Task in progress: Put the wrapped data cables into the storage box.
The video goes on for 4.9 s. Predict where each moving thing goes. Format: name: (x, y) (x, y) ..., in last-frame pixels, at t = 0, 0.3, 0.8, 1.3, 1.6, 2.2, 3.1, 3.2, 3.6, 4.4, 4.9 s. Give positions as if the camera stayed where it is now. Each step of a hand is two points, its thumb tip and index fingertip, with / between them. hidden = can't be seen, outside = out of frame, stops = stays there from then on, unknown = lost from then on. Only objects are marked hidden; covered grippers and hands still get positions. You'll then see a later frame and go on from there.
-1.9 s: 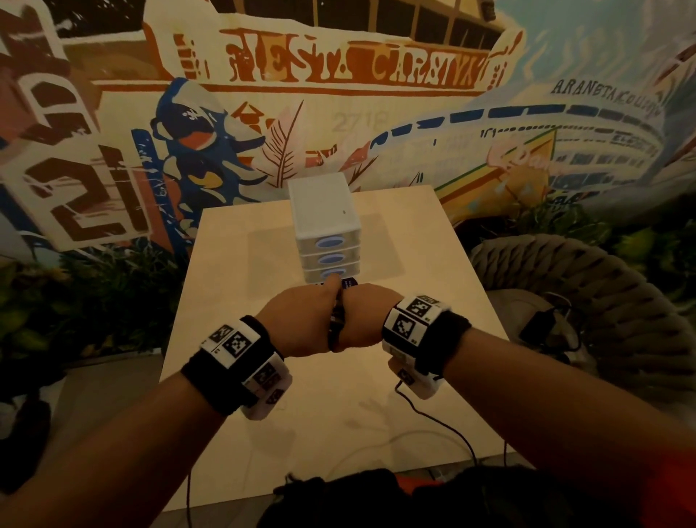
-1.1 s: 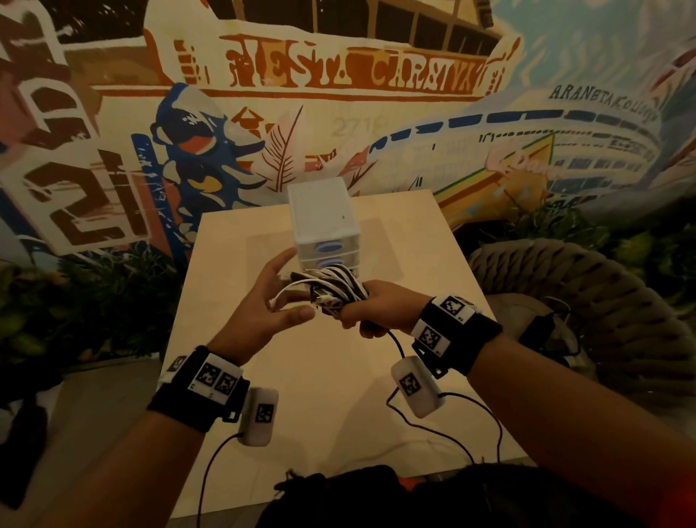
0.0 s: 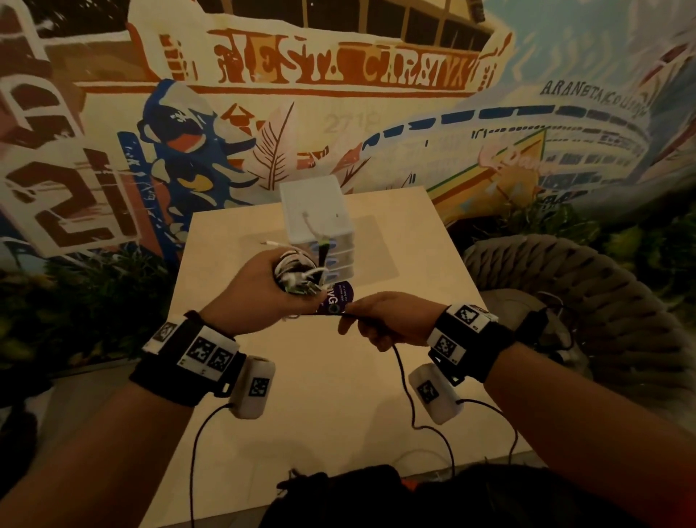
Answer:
bundle of black and white data cables: (300, 273) (321, 304) (338, 321) (335, 305) (333, 307) (333, 304) (321, 265) (312, 262) (310, 280) (340, 312) (337, 325)
left hand: (323, 296)/(318, 282) (322, 324)/(321, 299) (333, 337)/(326, 326) (343, 335)/(350, 267) (324, 330)/(335, 295) (328, 331)/(349, 267) (350, 275)/(353, 256) (339, 269)/(347, 251) (331, 290)/(323, 299) (341, 327)/(347, 309) (344, 340)/(342, 323)
right hand: (345, 306)/(342, 332) (351, 285)/(346, 310) (322, 354)/(332, 345) (333, 331)/(333, 335) (335, 337)/(331, 332) (322, 323)/(328, 326) (319, 306)/(313, 275) (321, 318)/(315, 301) (348, 299)/(332, 319) (324, 337)/(319, 318) (335, 345)/(342, 330)

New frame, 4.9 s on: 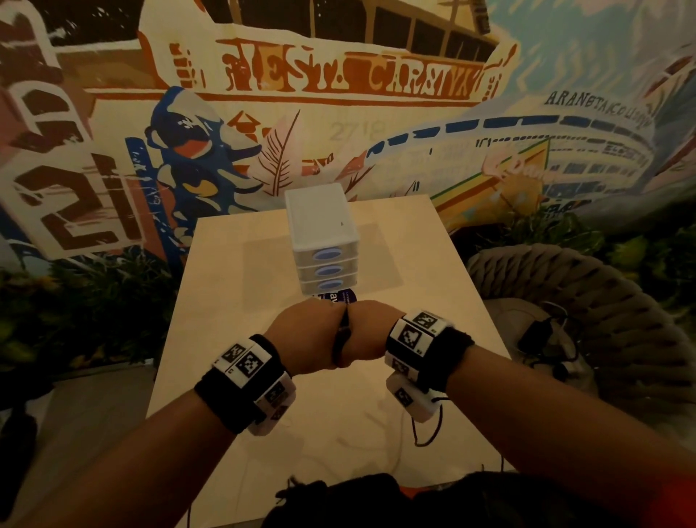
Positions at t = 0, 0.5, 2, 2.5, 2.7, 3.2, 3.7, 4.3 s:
bundle of black and white data cables: (341, 335) (338, 301) (335, 280) (330, 284) (338, 302) (353, 323) (361, 321) (341, 299)
left hand: (348, 351)/(347, 334) (344, 329)/(335, 260) (363, 298)/(354, 282) (358, 307)/(347, 260) (345, 331)/(344, 289) (341, 337)/(350, 306) (353, 337)/(356, 306) (353, 330)/(351, 283)
right hand: (339, 356)/(346, 340) (340, 336)/(337, 311) (331, 315)/(324, 311) (339, 334)/(344, 337) (355, 309)/(349, 331) (339, 341)/(339, 343) (340, 345)/(341, 344) (348, 325)/(341, 322)

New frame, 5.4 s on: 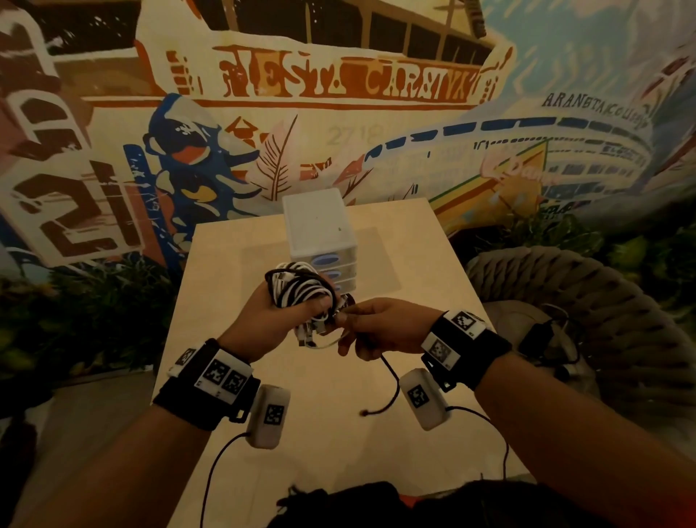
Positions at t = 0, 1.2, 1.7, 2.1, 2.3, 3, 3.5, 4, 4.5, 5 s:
bundle of black and white data cables: (302, 293) (306, 301) (316, 303) (298, 284) (287, 284) (334, 332) (352, 351) (339, 323) (347, 300) (329, 297)
left hand: (324, 295)/(327, 288) (328, 310)/(336, 294) (335, 320)/(344, 294) (322, 293)/(330, 270) (311, 298)/(320, 273) (328, 344)/(338, 323) (349, 362)/(349, 348) (351, 363)/(348, 288) (348, 341)/(350, 302) (358, 316)/(359, 279)
right hand: (337, 319)/(325, 331) (343, 301)/(339, 313) (346, 308)/(379, 306) (332, 314)/(327, 342) (334, 331)/(346, 358) (346, 305)/(347, 346) (341, 378)/(351, 372) (351, 357)/(357, 353) (357, 337)/(347, 324) (335, 342)/(322, 345)

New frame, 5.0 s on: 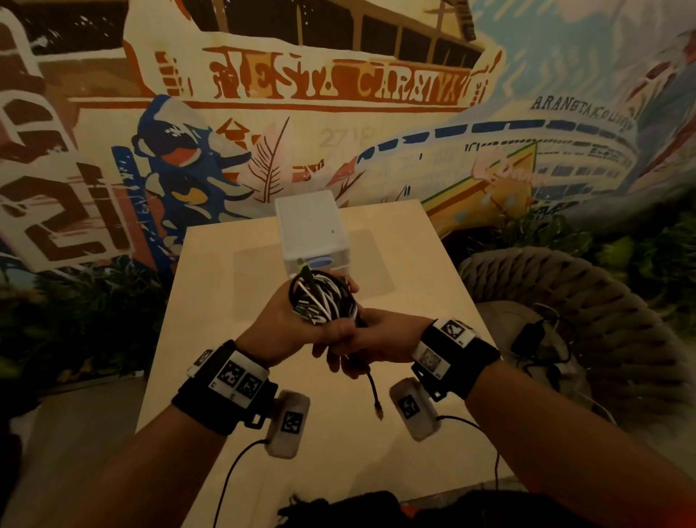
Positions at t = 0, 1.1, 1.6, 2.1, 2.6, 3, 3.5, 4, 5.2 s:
bundle of black and white data cables: (323, 300) (301, 316) (310, 313) (310, 316) (311, 322) (308, 322) (289, 349) (265, 366) (271, 335)
left hand: (353, 320)/(353, 282) (326, 333)/(322, 303) (336, 312)/(332, 279) (339, 316)/(331, 287) (338, 315)/(332, 298) (338, 328)/(333, 310) (317, 361)/(317, 341) (289, 383)/(293, 361) (293, 346)/(299, 314)
right hand: (330, 346)/(316, 349) (329, 322)/(333, 311) (342, 299)/(338, 303) (337, 324)/(337, 319) (347, 314)/(345, 297) (328, 316)/(339, 307) (296, 301)/(275, 285) (273, 325)/(263, 319) (284, 298)/(275, 285)

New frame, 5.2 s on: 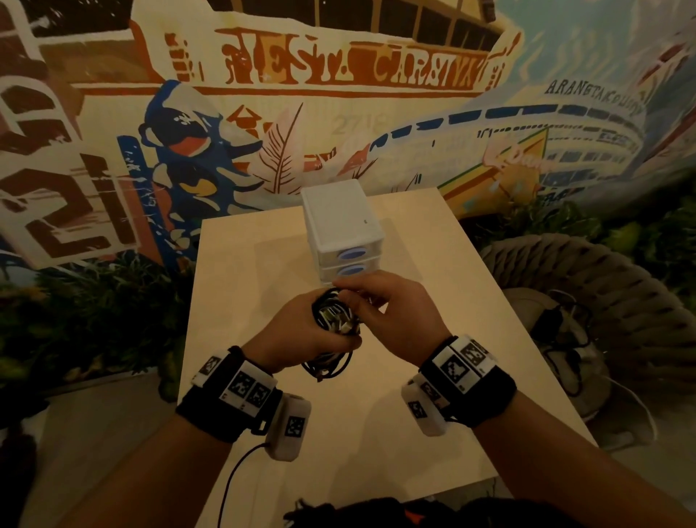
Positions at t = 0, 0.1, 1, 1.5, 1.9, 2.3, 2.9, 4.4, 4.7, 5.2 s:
bundle of black and white data cables: (334, 330) (334, 332) (326, 233) (333, 238) (336, 238) (326, 237) (357, 302) stops
clear plastic drawer with blue handle: (359, 282) (359, 282) (359, 282) (355, 280) (360, 293) (362, 300) stops
left hand: (355, 341)/(359, 308) (357, 341)/(359, 307) (351, 237)/(337, 219) (353, 239)/(346, 224) (356, 238)/(347, 223) (348, 234)/(334, 218) (371, 295)/(365, 300) (352, 291)/(352, 289) (343, 300)/(343, 296) (343, 300)/(344, 299)
right hand: (347, 292)/(336, 279) (348, 290)/(336, 281) (371, 289)/(360, 291) (359, 281)/(353, 278) (369, 317)/(360, 315) (378, 336)/(368, 345) (365, 291)/(362, 272) (361, 312)/(357, 285) (354, 310)/(354, 287) (356, 315)/(355, 288)

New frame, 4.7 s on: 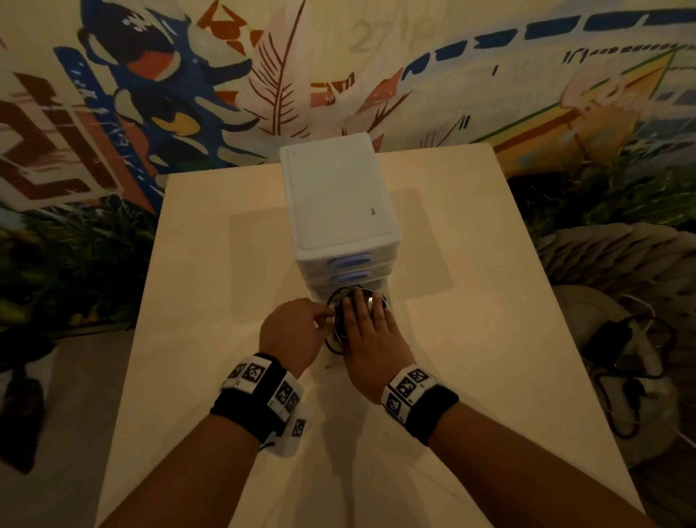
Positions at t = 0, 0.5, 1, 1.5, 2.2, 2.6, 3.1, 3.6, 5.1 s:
bundle of black and white data cables: (350, 317) (351, 316) (350, 313) (351, 315) (349, 313) (349, 312) (351, 311) (351, 311) (346, 301)
clear plastic drawer with blue handle: (353, 332) (353, 332) (353, 332) (353, 332) (353, 332) (353, 332) (353, 332) (356, 321) (349, 310)
left hand: (332, 319)/(333, 310) (332, 320)/(334, 314) (341, 323)/(339, 292) (343, 324)/(343, 306) (331, 321)/(331, 314) (338, 317)/(341, 311) (292, 222)/(273, 214) (314, 227)/(274, 198) (317, 224)/(277, 195)
right hand: (344, 337)/(349, 298) (347, 343)/(351, 300) (351, 316)/(350, 286) (356, 325)/(362, 291) (354, 327)/(364, 289) (351, 333)/(363, 289) (386, 372)/(377, 382) (368, 343)/(352, 343) (331, 338)/(318, 301)

